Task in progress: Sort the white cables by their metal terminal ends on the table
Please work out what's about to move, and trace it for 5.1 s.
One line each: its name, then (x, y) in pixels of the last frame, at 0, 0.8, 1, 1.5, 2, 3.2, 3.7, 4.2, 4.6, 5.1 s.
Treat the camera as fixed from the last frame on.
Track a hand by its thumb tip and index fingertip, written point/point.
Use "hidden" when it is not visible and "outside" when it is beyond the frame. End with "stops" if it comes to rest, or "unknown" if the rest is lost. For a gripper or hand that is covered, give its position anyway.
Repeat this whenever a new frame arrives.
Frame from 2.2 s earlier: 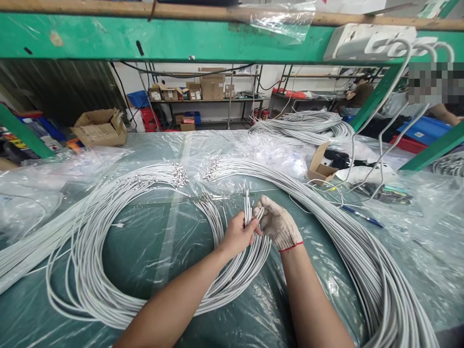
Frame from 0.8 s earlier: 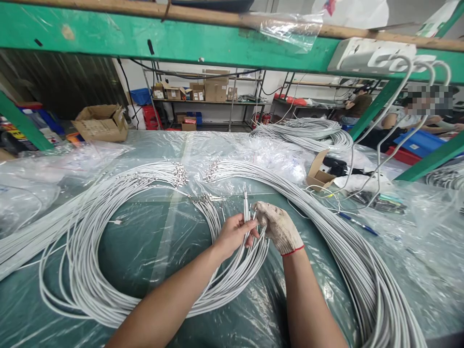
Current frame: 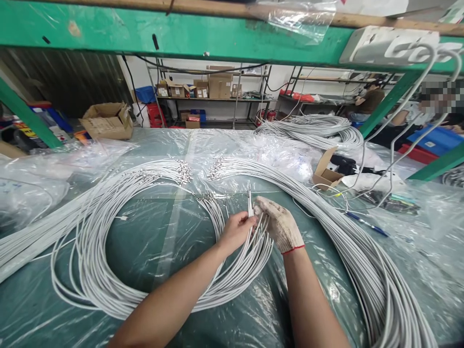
bunch of white cables with metal terminals: (251, 211) (246, 215) (248, 214) (248, 215) (248, 219) (253, 224) (259, 222) (255, 225) (259, 226) (260, 222)
left hand: (259, 218)/(255, 227) (263, 218)/(258, 223) (263, 219)/(259, 225) (264, 221)/(259, 227) (257, 213)/(254, 217) (260, 217)/(261, 225) (261, 218)/(258, 235) unknown
right hand: (260, 205)/(256, 202) (262, 203)/(261, 212) (263, 200)/(258, 208) (269, 198)/(260, 207) (264, 202)/(259, 201) (267, 200)/(259, 210) (260, 206)/(260, 208) (274, 194)/(263, 200) (277, 193)/(268, 200) (277, 193)/(268, 202)

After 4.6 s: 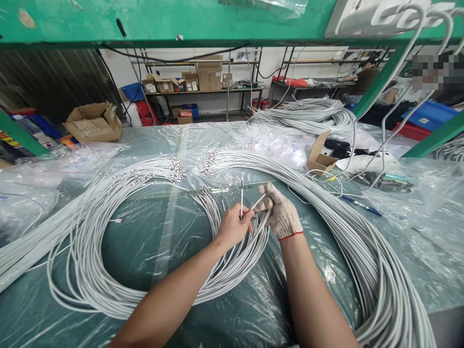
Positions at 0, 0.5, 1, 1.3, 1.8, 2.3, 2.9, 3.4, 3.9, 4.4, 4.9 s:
bunch of white cables with metal terminals: (253, 217) (254, 212) (255, 211) (257, 211) (257, 211) (239, 204) (218, 224) hidden hidden hidden hidden
bunch of white cables with metal terminals: hidden hidden hidden hidden hidden hidden (245, 241) (253, 230) (246, 226) (245, 214) (240, 211)
left hand: (253, 213)/(251, 220) (250, 207)/(254, 217) (254, 215)/(254, 231) (255, 216)/(254, 232) (254, 213)/(249, 228) (247, 212)/(246, 215) (222, 218)/(218, 219) (252, 242)/(249, 242) (256, 221)/(255, 225) (257, 220)/(251, 224) (255, 216)/(250, 222)
right hand: (269, 182)/(261, 190) (269, 183)/(261, 192) (255, 192)/(254, 199) (258, 191)/(255, 197) (277, 181)/(259, 185) (290, 178)/(271, 181) (269, 188)/(267, 192) unknown

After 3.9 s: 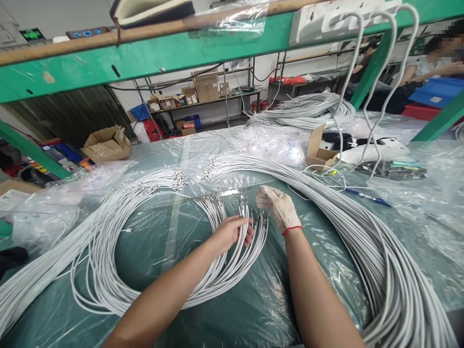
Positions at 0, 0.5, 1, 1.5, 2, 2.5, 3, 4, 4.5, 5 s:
bunch of white cables with metal terminals: (244, 227) (243, 216) (237, 213) (238, 212) (238, 211) (239, 212) stops
left hand: (252, 221)/(253, 225) (254, 221)/(250, 225) (251, 217)/(249, 223) (251, 217)/(247, 221) (249, 215)/(246, 222) (248, 214)/(248, 222) (241, 213)/(243, 218) (247, 213)/(247, 221) (249, 214)/(246, 222) (245, 214)/(242, 224)

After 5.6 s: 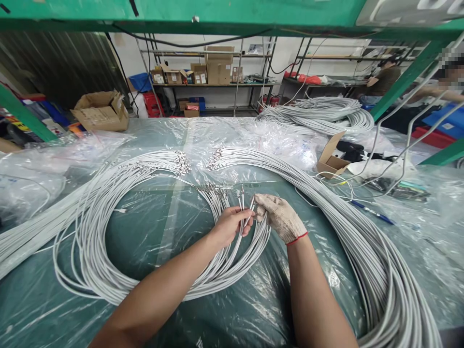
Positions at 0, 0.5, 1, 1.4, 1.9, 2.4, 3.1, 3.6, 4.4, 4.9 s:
bunch of white cables with metal terminals: (243, 215) (244, 212) (241, 210) (244, 209) (243, 212) (242, 211) (243, 210) (246, 214) (250, 217) (253, 218)
left hand: (255, 213)/(253, 217) (259, 215)/(253, 220) (256, 211)/(252, 217) (259, 215)/(255, 220) (250, 204)/(250, 211) (257, 212)/(252, 217) (256, 214)/(252, 218) (251, 205)/(255, 215) stops
right hand: (255, 197)/(255, 205) (256, 197)/(256, 207) (259, 194)/(253, 205) (255, 202)/(259, 211) (255, 198)/(252, 199) (259, 191)/(254, 200) (260, 192)/(254, 199) (263, 191)/(255, 193) (260, 191)/(255, 198) (265, 188)/(253, 194)

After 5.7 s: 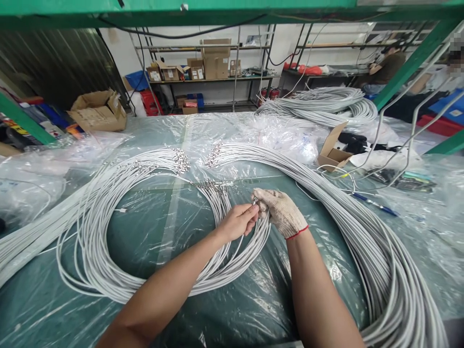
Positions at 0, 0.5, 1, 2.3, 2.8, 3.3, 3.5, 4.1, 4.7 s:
bunch of white cables with metal terminals: (257, 215) (257, 208) (235, 201) hidden hidden hidden hidden hidden hidden
bunch of white cables with metal terminals: hidden hidden (258, 236) (264, 220) (260, 218) (254, 207) (249, 203) stops
left hand: (259, 205)/(255, 221) (267, 223)/(256, 214) (244, 207)/(243, 212) (270, 233)/(266, 228) (267, 238)/(262, 232) (269, 218)/(268, 222) (264, 212)/(263, 217) (261, 211)/(260, 214) (259, 212)/(260, 214)
right hand: (256, 190)/(256, 202) (284, 174)/(257, 182) (299, 173)/(271, 182) (304, 174)/(283, 180) (316, 174)/(293, 180) (293, 179)/(282, 184) (276, 185)/(269, 191) (273, 184)/(264, 193) (266, 187)/(262, 199)

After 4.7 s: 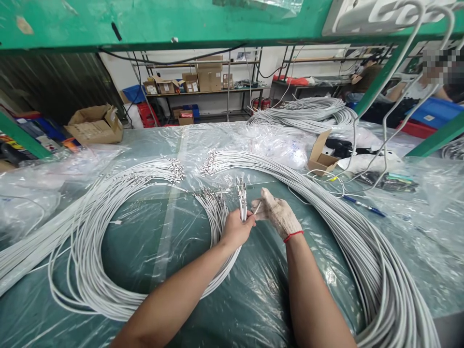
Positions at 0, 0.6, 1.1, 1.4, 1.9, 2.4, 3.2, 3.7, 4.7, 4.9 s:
left hand: (254, 218)/(254, 220) (254, 219)/(255, 222) (256, 220)/(257, 223) (257, 220)/(261, 224) (260, 219)/(259, 223) (260, 218)/(259, 222) (256, 213)/(256, 214) (258, 215)/(258, 215) (261, 211)/(257, 221) (261, 211)/(258, 222)
right hand: (258, 193)/(256, 205) (253, 198)/(257, 210) (261, 194)/(260, 204) (265, 196)/(267, 197) (254, 204)/(254, 210) (253, 207)/(252, 210) (255, 203)/(255, 209) (256, 205)/(260, 215) (263, 193)/(262, 196) (263, 193)/(262, 195)

